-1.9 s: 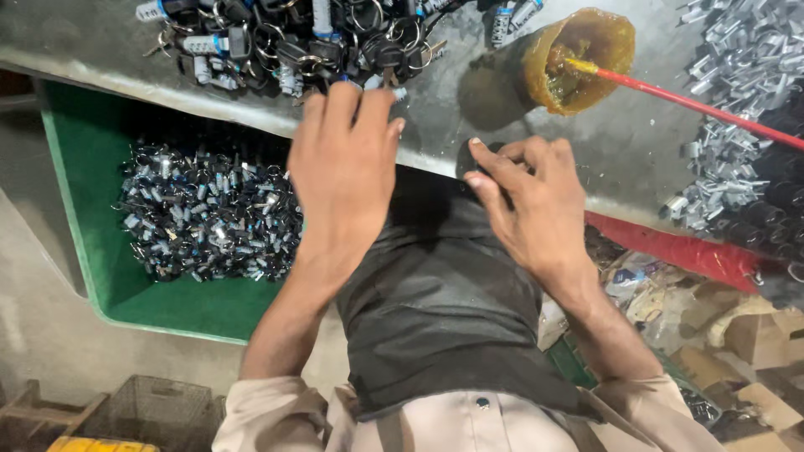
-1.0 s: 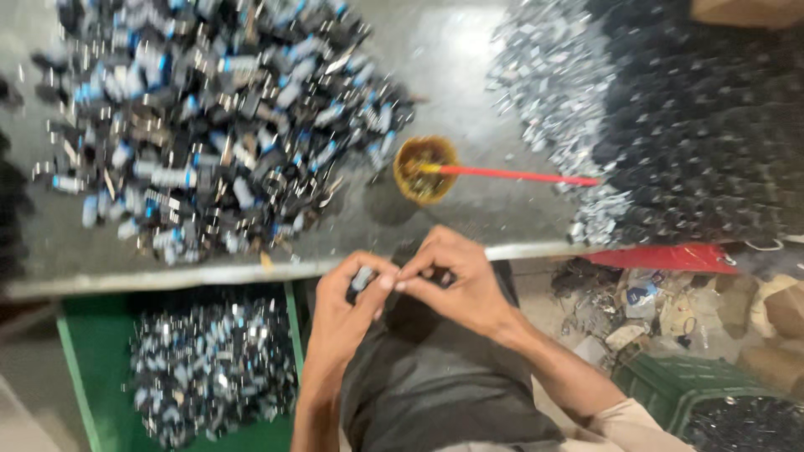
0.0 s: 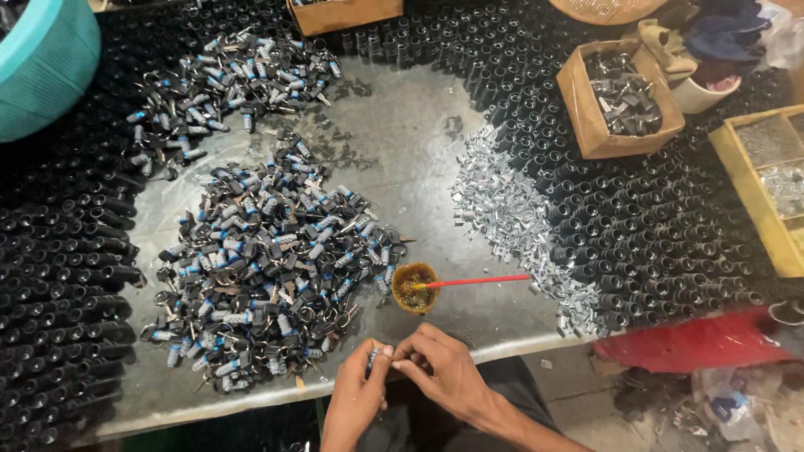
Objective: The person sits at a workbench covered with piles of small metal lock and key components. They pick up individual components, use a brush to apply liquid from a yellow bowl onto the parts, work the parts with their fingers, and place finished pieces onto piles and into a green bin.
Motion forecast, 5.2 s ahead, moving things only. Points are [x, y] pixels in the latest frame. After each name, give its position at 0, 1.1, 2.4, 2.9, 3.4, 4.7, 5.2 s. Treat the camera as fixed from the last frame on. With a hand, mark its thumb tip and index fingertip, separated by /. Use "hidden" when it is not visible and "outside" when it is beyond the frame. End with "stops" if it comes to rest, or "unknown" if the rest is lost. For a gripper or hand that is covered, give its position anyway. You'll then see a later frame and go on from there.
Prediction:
grey lock cylinder with key: [373, 359] [374, 385] hidden hidden [392, 438] [398, 407] [408, 393]
left hand: [388, 351]/[389, 363] [392, 403]/[380, 374] [383, 380]/[395, 388] [381, 372]/[382, 397] [375, 379]/[392, 400] [395, 400]/[405, 392] [403, 401]/[408, 386]
right hand: [399, 364]/[403, 353] [376, 420]/[392, 433] [419, 340]/[421, 312] unknown

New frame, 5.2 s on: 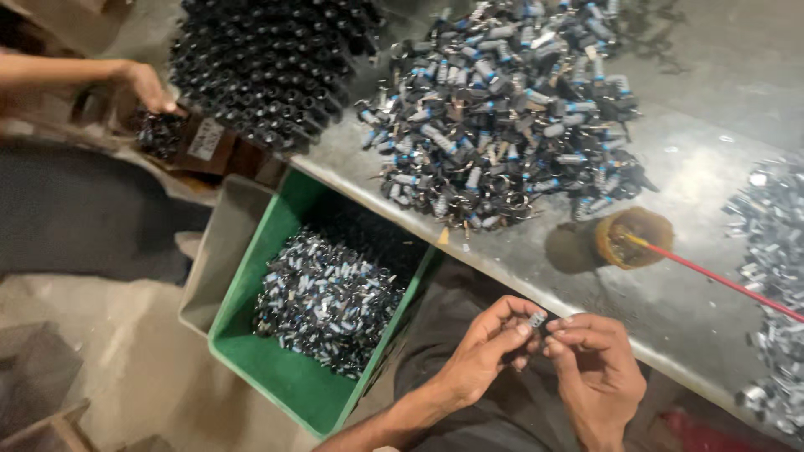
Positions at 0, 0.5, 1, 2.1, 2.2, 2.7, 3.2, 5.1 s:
grey lock cylinder with key: [534, 324] [435, 240] hidden hidden hidden hidden hidden hidden
left hand: [525, 326]/[536, 319] [436, 246]/[443, 236] [378, 107]/[374, 104] [436, 21]/[449, 31] [461, 41]/[468, 47] outside outside unknown
right hand: [555, 342]/[565, 334] [531, 357]/[533, 354] [641, 376]/[643, 365] outside [495, 10]/[511, 10] outside outside outside

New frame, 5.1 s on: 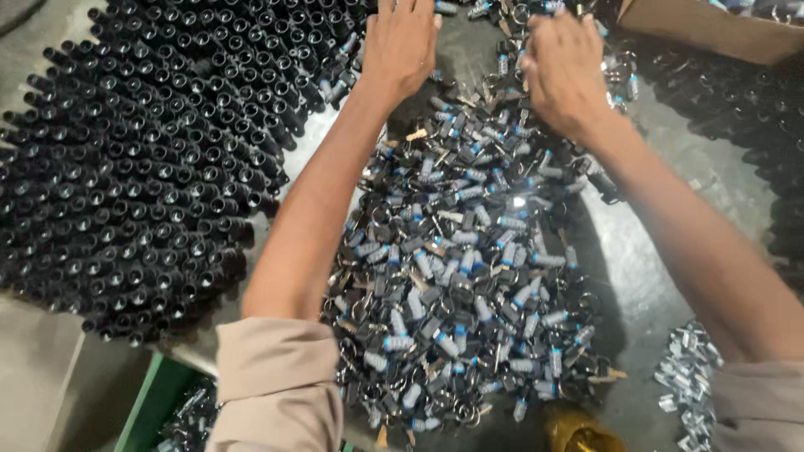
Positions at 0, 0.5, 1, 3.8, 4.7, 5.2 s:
bunch of lock cylinders with keys: [502, 44] [514, 68] [523, 62] [554, 60] [545, 113] [540, 157]
right hand: [522, 60]/[529, 32] [524, 85]/[533, 76] [530, 95]/[539, 89] [536, 78]/[553, 55] [584, 120]/[593, 113] [564, 111]/[560, 121]

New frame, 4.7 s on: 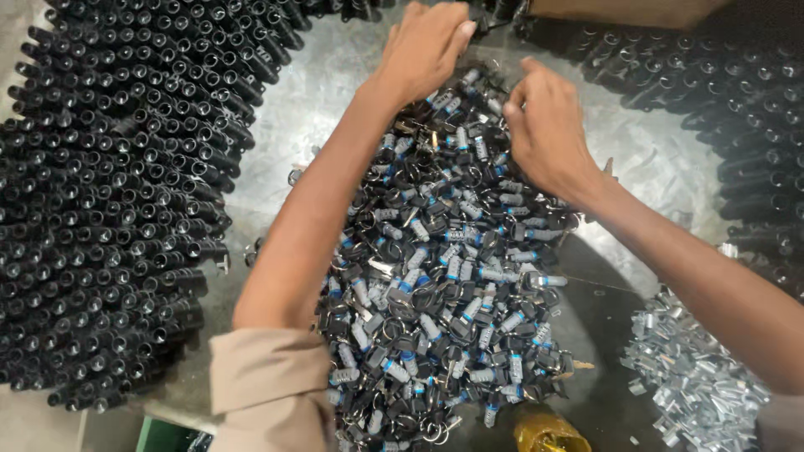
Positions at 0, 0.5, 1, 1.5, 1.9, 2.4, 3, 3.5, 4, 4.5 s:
bunch of lock cylinders with keys: [462, 107] [472, 150] [461, 199] [458, 154] [444, 207] [418, 326] [445, 244] [444, 198] [420, 321] [433, 416]
left hand: [484, 15]/[471, 20] [490, 96]/[477, 116] [367, 155]/[369, 170] [453, 106]/[454, 132] [418, 163]/[434, 177] [378, 371]/[385, 343] [500, 43]/[479, 65] [489, 159]/[471, 182] [411, 302]/[403, 297] [289, 451]/[311, 426]
right hand: [508, 106]/[515, 98] [488, 100]/[488, 110] [619, 166]/[619, 169] [495, 126]/[496, 131] [488, 172]/[485, 180] [475, 366]/[482, 364] [550, 151]/[554, 155] [462, 156]/[454, 163] [436, 290]/[446, 283] outside

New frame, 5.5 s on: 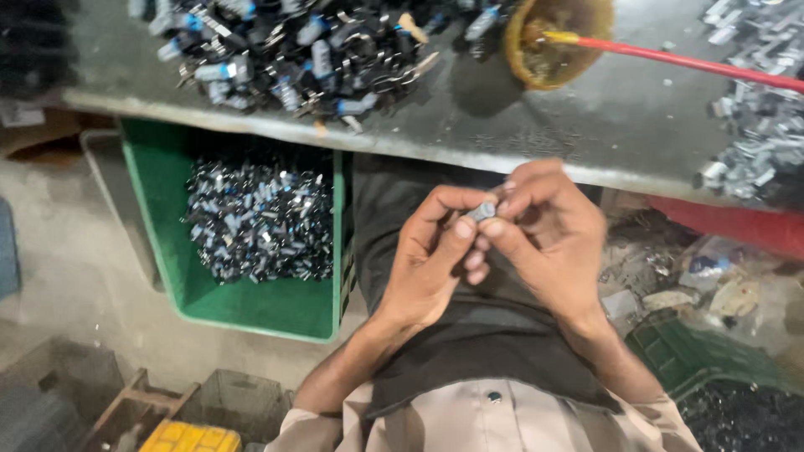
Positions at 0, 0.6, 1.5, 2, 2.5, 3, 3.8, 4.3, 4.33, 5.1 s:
red-handled brush: [678, 60] [712, 76] [694, 76] [694, 76] [694, 76] [694, 76] [721, 90] [678, 88] [678, 88] [715, 88]
grey lock cylinder with key: [479, 216] [501, 84] hidden hidden hidden hidden hidden hidden hidden hidden
grey lock cylinder with key: [484, 23] [484, 23] [484, 23] [475, 12] [459, 174] [494, 179] [512, 72] [404, 190] [375, 191] [506, 91]
left hand: [469, 221]/[482, 205] [477, 94]/[495, 84] [289, 193]/[282, 177] [460, 28]/[458, 3] [443, 160]/[463, 155] [484, 195]/[498, 173] [482, 88]/[506, 76] [393, 180]/[413, 163] [362, 192]/[376, 173] [475, 104]/[494, 94]
right hand: [490, 226]/[512, 204] [754, 91]/[760, 80] [478, 172]/[474, 134] [457, 169]/[462, 144] [509, 175]/[514, 169] [507, 189]/[526, 178] [782, 95]/[783, 90] [600, 143]/[597, 121] [585, 150]/[583, 125] [800, 92]/[786, 86]

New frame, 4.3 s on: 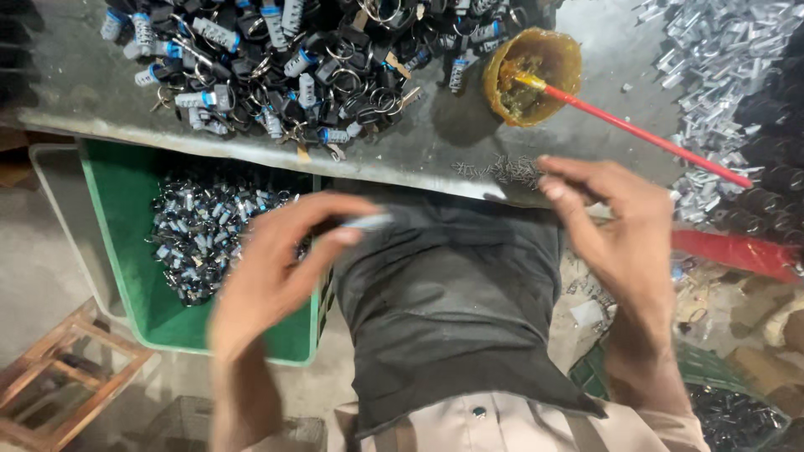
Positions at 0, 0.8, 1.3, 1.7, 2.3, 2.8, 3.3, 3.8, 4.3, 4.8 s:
red-handled brush: [634, 131] [667, 137] [648, 120] [648, 120] [648, 120] [648, 120] [648, 120] [648, 120] [666, 131] [643, 102]
grey lock cylinder with key: [362, 222] [485, 128] hidden hidden hidden hidden hidden hidden hidden hidden
grey lock cylinder with key: [459, 72] [459, 72] [459, 72] [421, 103] [346, 165] [441, 207] [442, 214] [466, 201] [490, 127] hidden
left hand: [348, 223]/[362, 203] [455, 138]/[472, 129] [289, 193]/[294, 197] [442, 77]/[428, 67] [332, 154]/[374, 168] [437, 214]/[450, 189] [439, 224]/[456, 199] [447, 212]/[463, 189] [463, 131]/[485, 126] [282, 258]/[280, 248]
right hand: [556, 182]/[554, 159] [735, 142]/[723, 134] [542, 184]/[537, 163] [458, 208]/[454, 181] [450, 201]/[434, 175] [460, 218]/[469, 207] [464, 224]/[475, 214] [590, 172]/[637, 135] [723, 136]/[708, 134] [500, 199]/[500, 171]

